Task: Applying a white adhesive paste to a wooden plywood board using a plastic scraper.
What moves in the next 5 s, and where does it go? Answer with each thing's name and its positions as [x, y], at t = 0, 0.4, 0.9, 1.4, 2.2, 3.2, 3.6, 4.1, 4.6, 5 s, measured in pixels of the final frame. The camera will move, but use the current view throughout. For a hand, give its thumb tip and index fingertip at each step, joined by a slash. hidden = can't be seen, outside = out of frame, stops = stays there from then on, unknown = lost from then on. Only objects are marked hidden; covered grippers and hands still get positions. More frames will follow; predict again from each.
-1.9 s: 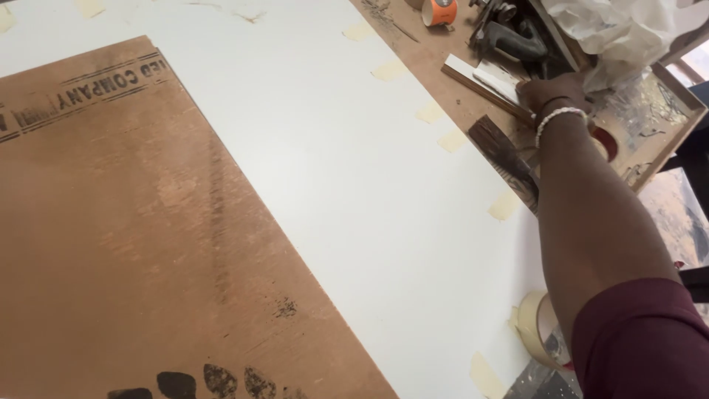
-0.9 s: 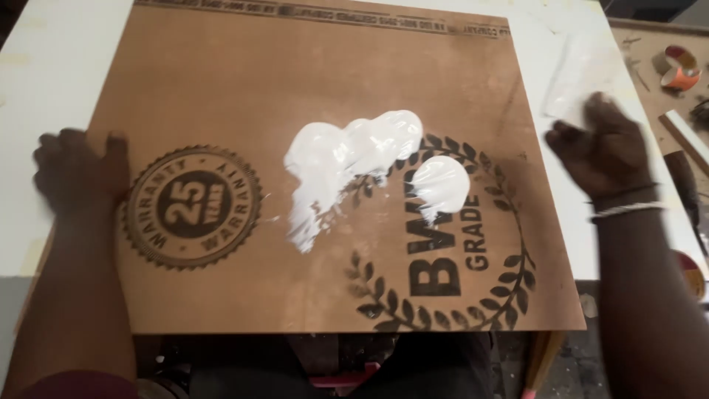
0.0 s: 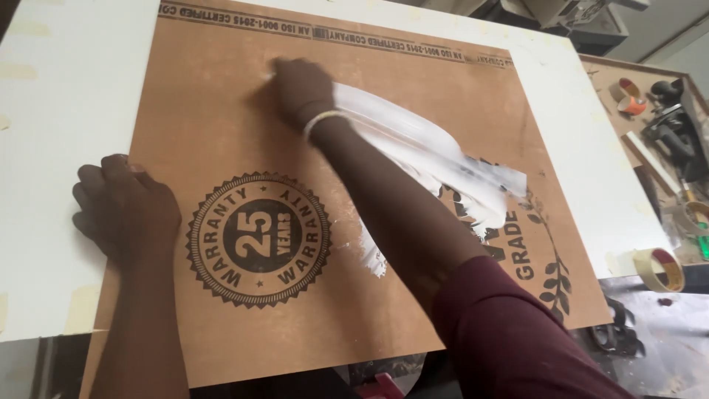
white plastic scraper: [277, 73] [364, 158] [501, 176] [278, 74] [456, 111] [465, 115] [479, 72] [260, 53] [287, 26] [432, 41]
left hand: [137, 173]/[121, 168] [114, 183]/[102, 178] [140, 181]/[130, 170] [146, 192]/[132, 180] [131, 205]/[122, 198] [118, 177]/[116, 176] [105, 108]/[102, 140] [66, 82]/[58, 106] [54, 78]/[51, 103] [45, 65]/[39, 91]
right hand: [282, 83]/[279, 80] [370, 142]/[372, 148] [495, 170]/[502, 173] [273, 44]/[281, 47] [464, 109]/[455, 105] [474, 104]/[459, 105] [472, 78]/[480, 84] [290, 52]/[291, 53] [282, 40]/[287, 46] [407, 64]/[418, 63]

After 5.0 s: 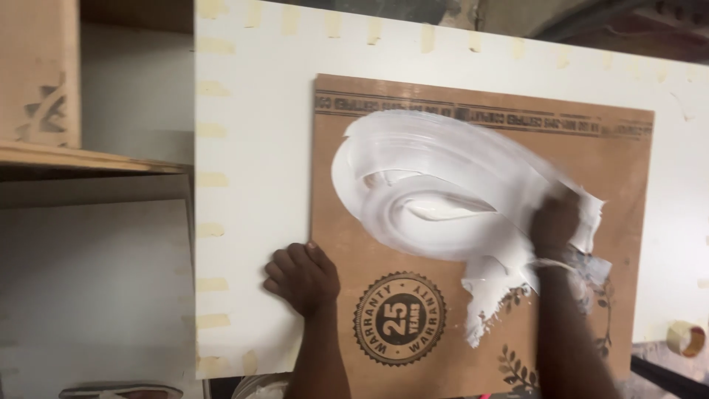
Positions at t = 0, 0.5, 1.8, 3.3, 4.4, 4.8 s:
white plastic scraper: [561, 194] hidden [396, 90] [482, 113] [488, 78] [483, 231]
right hand: [530, 200]/[538, 201] [331, 97]/[333, 96] [407, 126]/[408, 132] [471, 122]/[476, 122] [491, 103]/[497, 99] [511, 255]/[514, 241]

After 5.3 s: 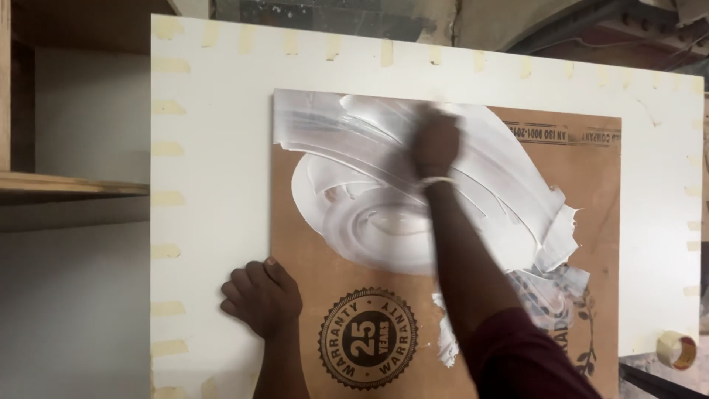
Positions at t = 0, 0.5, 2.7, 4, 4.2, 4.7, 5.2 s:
white plastic scraper: [436, 102] hidden hidden [452, 133] [550, 211] [278, 264] [449, 189]
left hand: [271, 260]/[267, 275] [266, 263]/[262, 276] [185, 378]/[89, 350] [228, 296]/[220, 297] [227, 291]/[220, 293] [225, 306]/[220, 307] [224, 320]/[209, 316]
right hand: [433, 127]/[437, 127] [501, 209]/[507, 204] unknown

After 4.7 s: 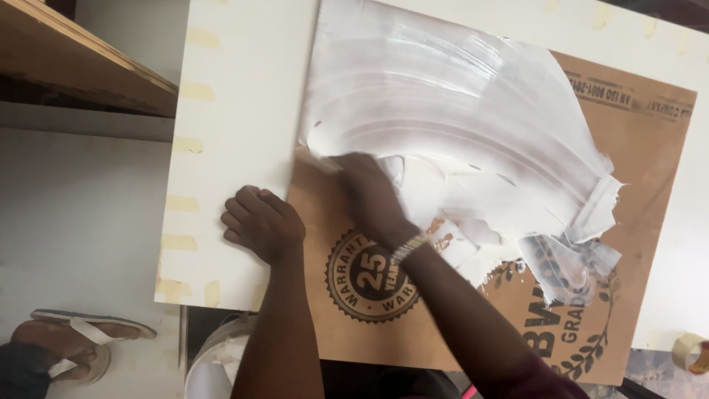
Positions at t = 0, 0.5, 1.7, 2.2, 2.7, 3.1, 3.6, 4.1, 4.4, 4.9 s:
white plastic scraper: [321, 162] [506, 133] [412, 148] [490, 300] [390, 128] [461, 248] [430, 101] [573, 167] [418, 142] [506, 221]
left hand: [262, 191]/[256, 192] [255, 210]/[242, 203] [250, 212]/[236, 205] [241, 210]/[225, 204] [236, 217]/[221, 208] [235, 216]/[220, 209] [235, 214]/[219, 207] [235, 212]/[220, 203] [236, 212]/[221, 204] [242, 216]/[230, 207]
right hand: [362, 174]/[353, 161] [512, 150]/[515, 144] [419, 166]/[419, 165] [523, 301]/[508, 294] [399, 151]/[396, 145] [473, 270]/[462, 248] [430, 120]/[428, 112] [546, 188]/[547, 182] [427, 164]/[428, 155] [528, 213]/[500, 211]

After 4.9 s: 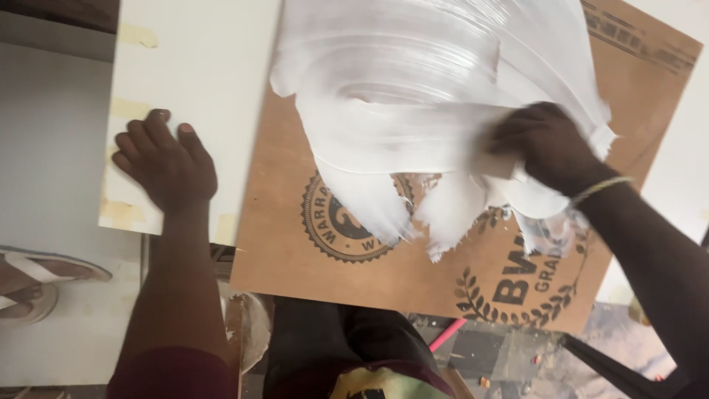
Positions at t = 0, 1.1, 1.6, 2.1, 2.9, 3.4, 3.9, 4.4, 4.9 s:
white plastic scraper: [496, 158] [432, 258] [350, 69] [415, 262] [267, 144] [310, 139] [392, 224] [377, 71] [362, 208]
left hand: [187, 134]/[171, 122] [185, 151]/[161, 147] [178, 154]/[152, 152] [175, 150]/[153, 149] [164, 157]/[150, 145] [162, 160]/[148, 145] [157, 161]/[144, 147] [151, 164]/[140, 150] [126, 158]/[120, 140]
right hand: [521, 149]/[491, 147] [462, 265]/[446, 245] [363, 103]/[359, 81] [438, 275]/[429, 250] [307, 156]/[293, 132] [336, 169]/[326, 152] [407, 252]/[396, 234] [385, 105]/[381, 100] [384, 242]/[375, 230]

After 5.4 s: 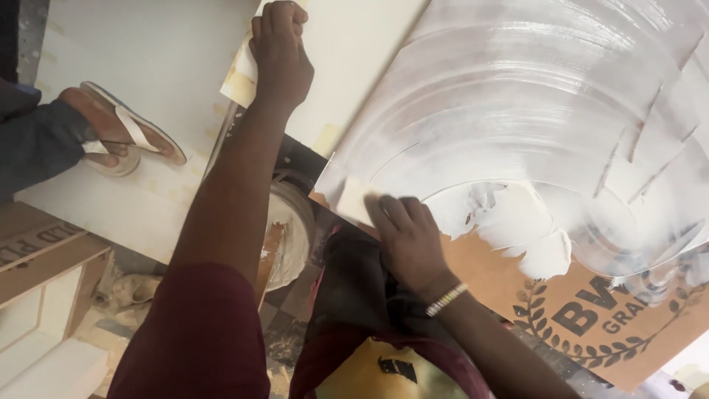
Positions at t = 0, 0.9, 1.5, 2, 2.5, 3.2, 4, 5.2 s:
white plastic scraper: [359, 201] [315, 163] [380, 162] [289, 237] [479, 137] [621, 245] [435, 182] [670, 206]
left hand: [293, 41]/[300, 17] [310, 55]/[321, 18] [308, 64]/[314, 41] [302, 59]/[313, 32] [308, 58]/[309, 45] [315, 59]/[327, 39] [302, 56]/[321, 38] [323, 45]/[323, 32]
right hand: [400, 218]/[388, 188] [334, 143]/[333, 149] [406, 168]/[399, 156] [312, 261]/[300, 236] [497, 162]/[490, 147] [643, 264]/[630, 241] [444, 218]/[443, 200] [659, 233]/[663, 219]

